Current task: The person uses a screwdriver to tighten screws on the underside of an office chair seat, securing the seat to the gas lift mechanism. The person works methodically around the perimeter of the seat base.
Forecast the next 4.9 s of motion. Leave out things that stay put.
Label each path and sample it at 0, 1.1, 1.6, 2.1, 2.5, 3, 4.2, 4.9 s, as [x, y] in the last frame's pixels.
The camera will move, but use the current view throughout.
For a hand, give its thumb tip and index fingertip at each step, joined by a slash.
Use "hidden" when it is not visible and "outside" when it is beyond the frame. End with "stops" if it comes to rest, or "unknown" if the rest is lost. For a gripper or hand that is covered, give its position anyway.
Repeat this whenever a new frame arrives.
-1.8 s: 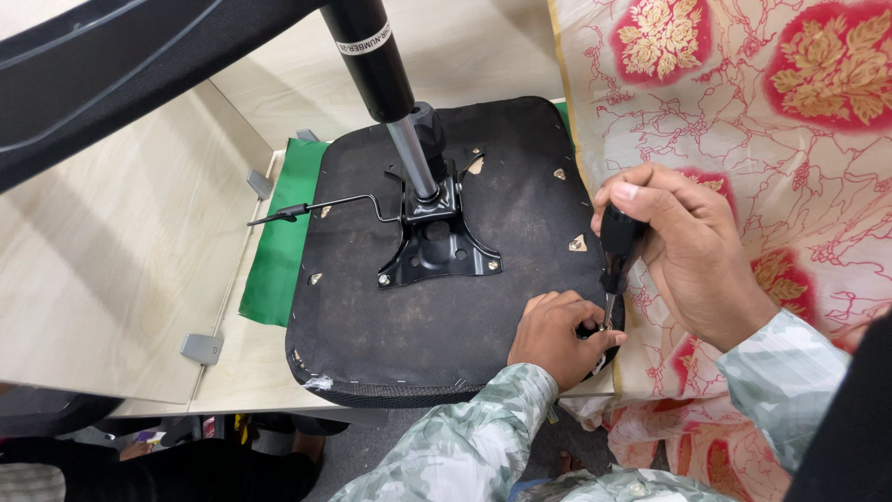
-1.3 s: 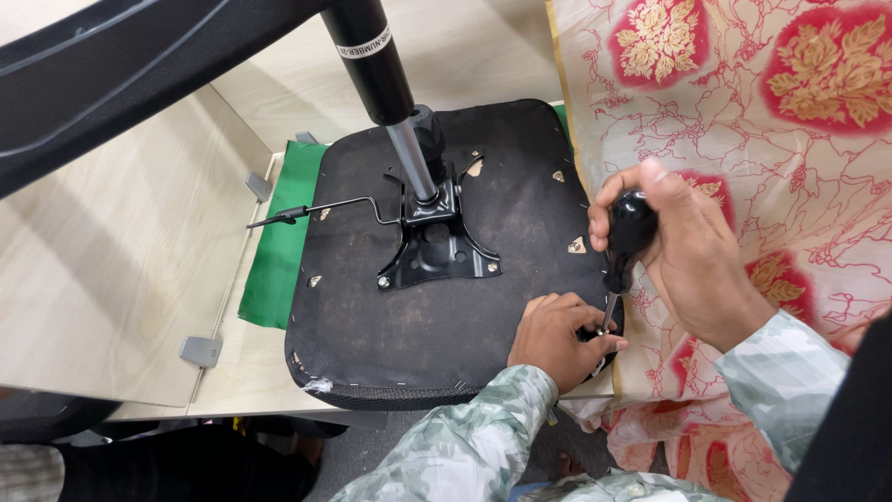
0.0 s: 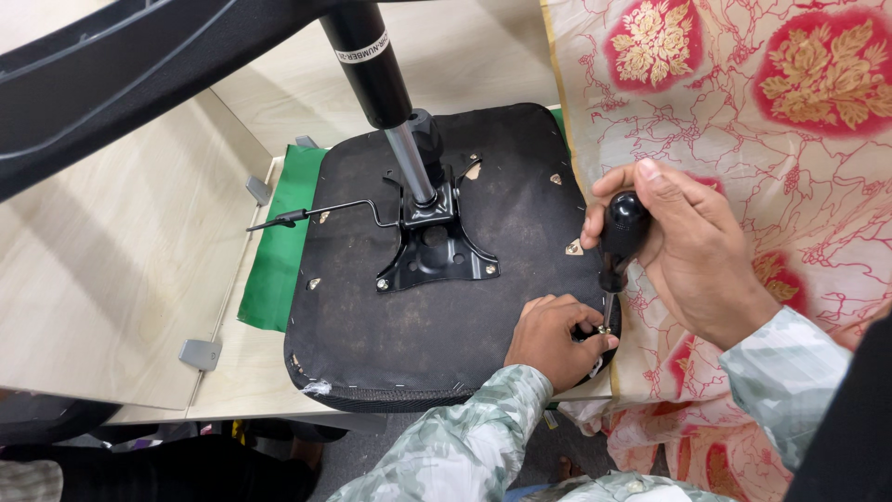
black-handled screwdriver: [619, 250] [623, 244] [637, 240] [629, 247] [626, 248] [635, 250] [617, 261] [614, 258]
left hand: [614, 340]/[599, 331] [616, 336]/[613, 324] [626, 342]/[615, 321] [620, 336]/[604, 328] [628, 340]/[601, 329] [618, 343]/[597, 332] [631, 348]/[598, 333] [626, 342]/[600, 334]
right hand: [656, 165]/[603, 196] [649, 184]/[607, 200] [659, 166]/[622, 189] [650, 189]/[616, 200] [639, 184]/[608, 207] [658, 194]/[625, 199] [615, 190]/[587, 230] [621, 211]/[595, 209]

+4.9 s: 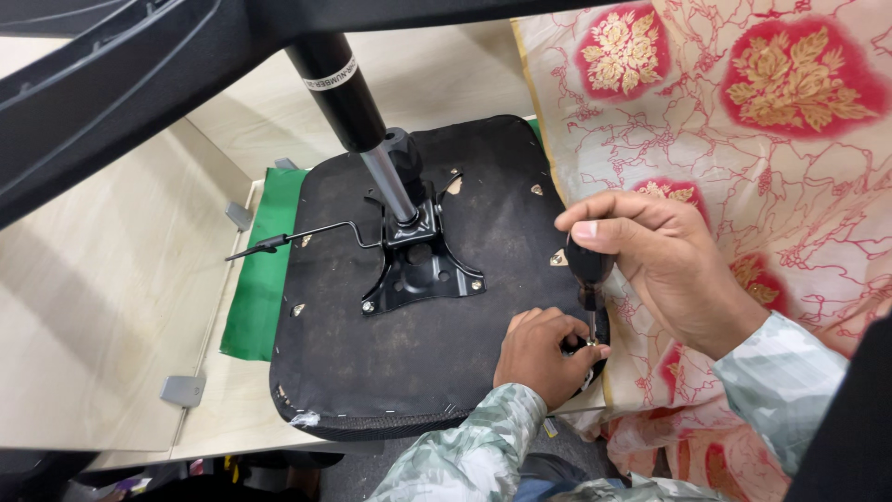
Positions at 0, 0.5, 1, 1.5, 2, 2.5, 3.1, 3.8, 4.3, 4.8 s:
black-handled screwdriver: [590, 275] [589, 264] [588, 277] [594, 273] [610, 274] [615, 267] [603, 272] [593, 261] stops
small metal screw: [591, 342] [587, 340] [587, 344] [590, 346] [592, 342] [595, 340] [593, 340] [580, 337] stops
right hand: [593, 228]/[568, 226] [591, 192]/[568, 224] [592, 219]/[563, 222] [606, 192]/[566, 239] [613, 218]/[595, 232] [640, 191]/[598, 228] [606, 221]/[591, 221] [620, 212]/[577, 224] [632, 201]/[585, 227] [614, 206]/[591, 209]

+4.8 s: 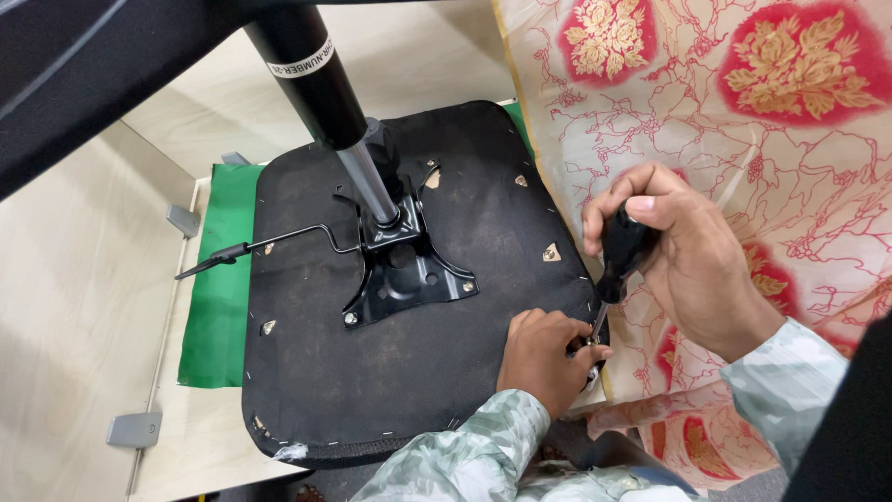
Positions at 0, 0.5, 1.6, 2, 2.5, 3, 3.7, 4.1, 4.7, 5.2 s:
black-handled screwdriver: [619, 259] [617, 256] [614, 246] [636, 257] [615, 278] [614, 275] [626, 259] [623, 263] [629, 268] [618, 275]
right hand: [645, 201]/[615, 205] [650, 190]/[607, 206] [647, 178]/[611, 197] [675, 181]/[636, 207] [631, 225]/[625, 219] [638, 215]/[622, 226] [665, 177]/[625, 195] [648, 212]/[621, 204] [666, 202]/[621, 203] [650, 190]/[601, 221]

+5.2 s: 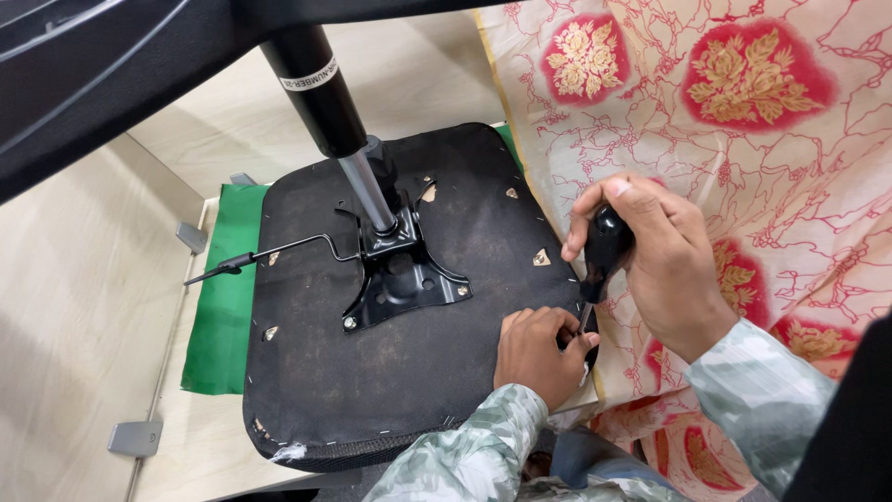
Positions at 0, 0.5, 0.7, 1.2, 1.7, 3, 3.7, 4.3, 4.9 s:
left hand: [597, 337]/[575, 337] [590, 337]/[580, 334] [598, 340]/[575, 337] [590, 341]/[584, 332] [591, 346]/[589, 331] [602, 339]/[576, 339] [590, 346]/[575, 340] [598, 345]/[583, 342] [599, 350]/[596, 336]
right hand: [623, 184]/[583, 214] [625, 197]/[611, 200] [622, 208]/[585, 211] [624, 193]/[589, 209] [617, 196]/[607, 201] [595, 209]/[574, 225] [638, 174]/[593, 216] [603, 193]/[578, 214] [611, 193]/[579, 215]

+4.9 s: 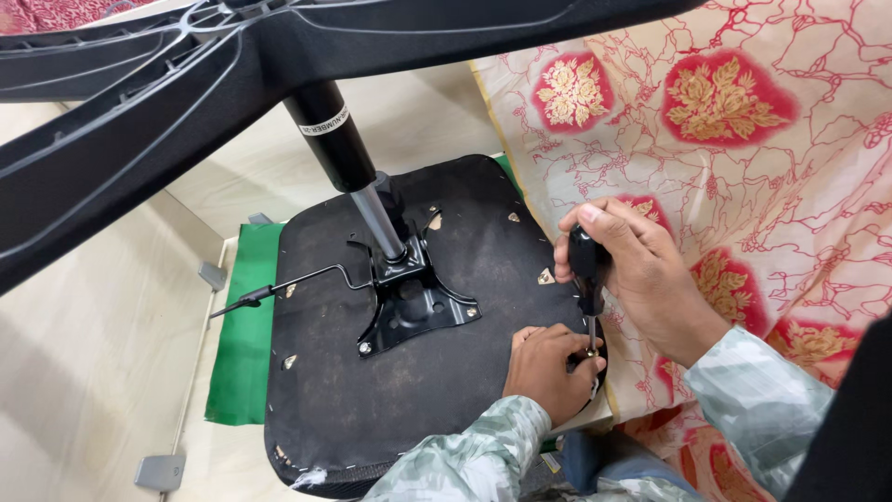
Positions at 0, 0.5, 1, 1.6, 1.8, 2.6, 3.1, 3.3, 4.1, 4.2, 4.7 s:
black-handled screwdriver: [588, 278] [592, 283] [608, 282] [607, 282] [608, 280] [596, 276] [588, 278] [587, 281] [589, 277] [592, 278] [582, 277]
left hand: [603, 362]/[599, 349] [604, 356]/[586, 349] stops
right hand: [595, 211]/[569, 233] [606, 203]/[570, 258] [621, 220]/[608, 226] [631, 209]/[599, 237] [632, 205]/[596, 237] [608, 214]/[585, 234] [597, 208]/[573, 243] [585, 228]/[578, 234] [599, 216]/[572, 240] [605, 214]/[576, 242] [575, 221]/[573, 227]

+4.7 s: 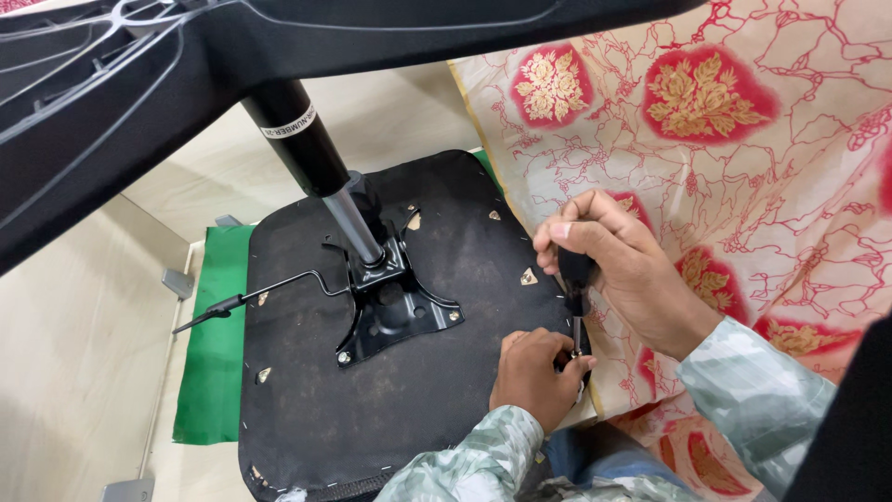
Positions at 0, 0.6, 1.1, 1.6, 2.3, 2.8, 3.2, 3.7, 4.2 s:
black-handled screwdriver: [574, 283] [575, 285] [580, 283] [593, 286] [590, 290] [595, 288] [589, 288] [577, 295] [587, 293]
right hand: [567, 225]/[565, 231] [582, 219]/[554, 243] [584, 225]/[562, 234] [621, 209]/[577, 237] [609, 227]/[574, 245] [621, 213]/[588, 247] [616, 208]/[571, 243] [582, 232]/[548, 258] [586, 228]/[578, 240]

